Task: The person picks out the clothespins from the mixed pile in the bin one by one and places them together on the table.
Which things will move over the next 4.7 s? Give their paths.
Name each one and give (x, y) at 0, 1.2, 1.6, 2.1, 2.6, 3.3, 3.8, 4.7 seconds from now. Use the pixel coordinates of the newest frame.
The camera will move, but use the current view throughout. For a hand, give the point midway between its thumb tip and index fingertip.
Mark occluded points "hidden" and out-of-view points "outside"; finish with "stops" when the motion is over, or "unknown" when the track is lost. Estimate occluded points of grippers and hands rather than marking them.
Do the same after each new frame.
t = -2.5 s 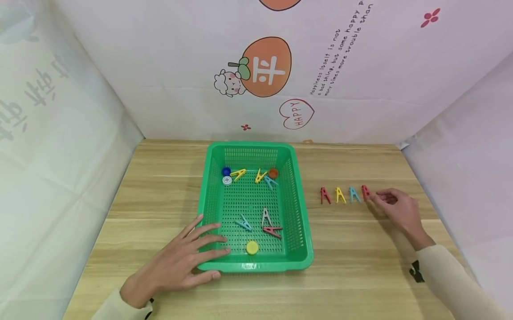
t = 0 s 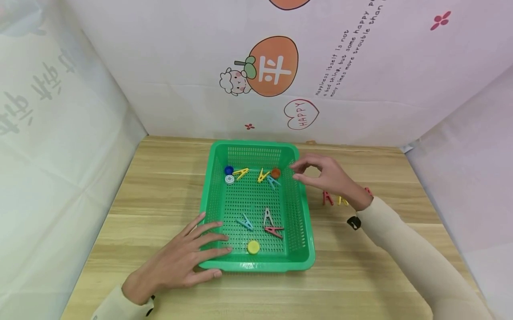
right hand: (299, 174) (276, 172) (265, 169) (250, 165) (244, 167) (239, 167) (242, 169) (243, 175)

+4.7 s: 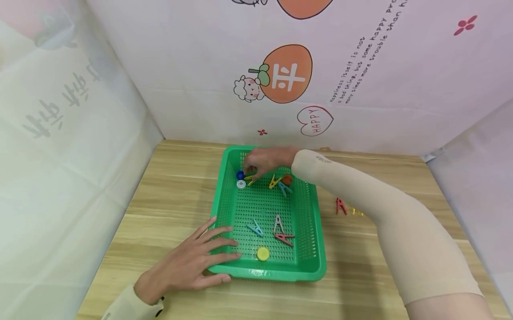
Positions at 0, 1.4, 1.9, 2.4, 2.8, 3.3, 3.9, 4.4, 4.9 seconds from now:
yellow clothespin: (251, 180) (251, 185) (252, 186) (252, 186) (252, 190) stops
right hand: (255, 180) (257, 190) (257, 187) (259, 186) (254, 190) (260, 190) (260, 194) (261, 189) (257, 191)

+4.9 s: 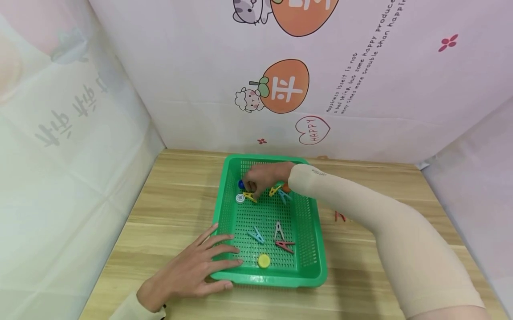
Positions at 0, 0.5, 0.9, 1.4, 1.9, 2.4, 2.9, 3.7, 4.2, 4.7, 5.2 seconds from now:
yellow clothespin: (249, 196) (249, 196) (250, 194) (251, 190) (253, 189) (258, 193) (270, 193) (301, 197) (322, 201) (344, 203) (355, 211)
right hand: (257, 197) (262, 199) (263, 193) (263, 190) (263, 190) (269, 193) (280, 194) (313, 198) (336, 204) (357, 208) (366, 218)

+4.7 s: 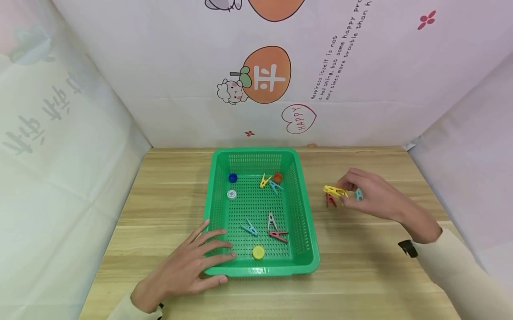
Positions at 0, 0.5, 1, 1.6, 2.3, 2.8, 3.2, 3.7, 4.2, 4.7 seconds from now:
yellow clothespin: (333, 191) (344, 198) (344, 205) (341, 209) (339, 216) (336, 216) stops
right hand: (345, 195) (354, 204) (353, 211) (349, 215) (348, 222) (345, 223) (343, 224) (342, 224) (342, 218) (330, 201)

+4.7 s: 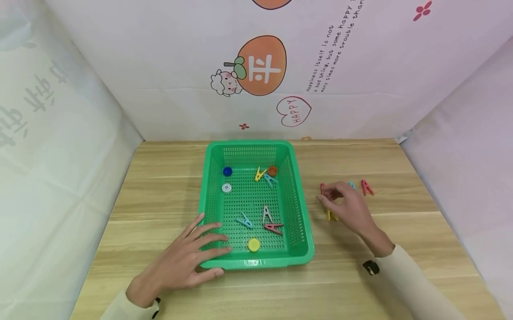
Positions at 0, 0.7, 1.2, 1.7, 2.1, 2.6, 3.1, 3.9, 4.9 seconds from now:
yellow clothespin: (260, 174) (260, 174) (260, 174) (260, 174) (260, 174) (260, 174) (260, 174) (257, 176) (250, 180)
right hand: (325, 194) (299, 167) (280, 157) (265, 156) (260, 162) (259, 165) (261, 170) (267, 178) (255, 180)

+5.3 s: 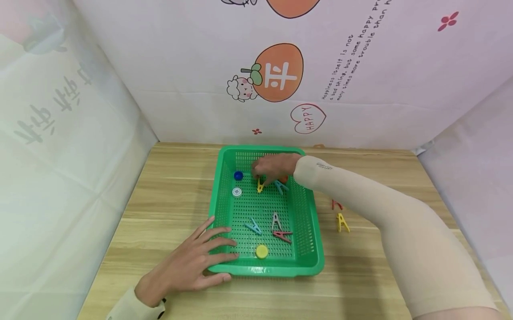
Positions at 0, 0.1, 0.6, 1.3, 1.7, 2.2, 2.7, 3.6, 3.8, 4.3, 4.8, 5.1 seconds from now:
yellow clothespin: (261, 186) (260, 186) (261, 186) (263, 185) (264, 187) (269, 186) (277, 184) (303, 189) (310, 190) (331, 190) (347, 199) (355, 201)
right hand: (266, 186) (267, 186) (270, 185) (272, 184) (275, 187) (281, 187) (290, 186) (315, 193) (322, 195) (342, 198) (357, 207) (363, 211)

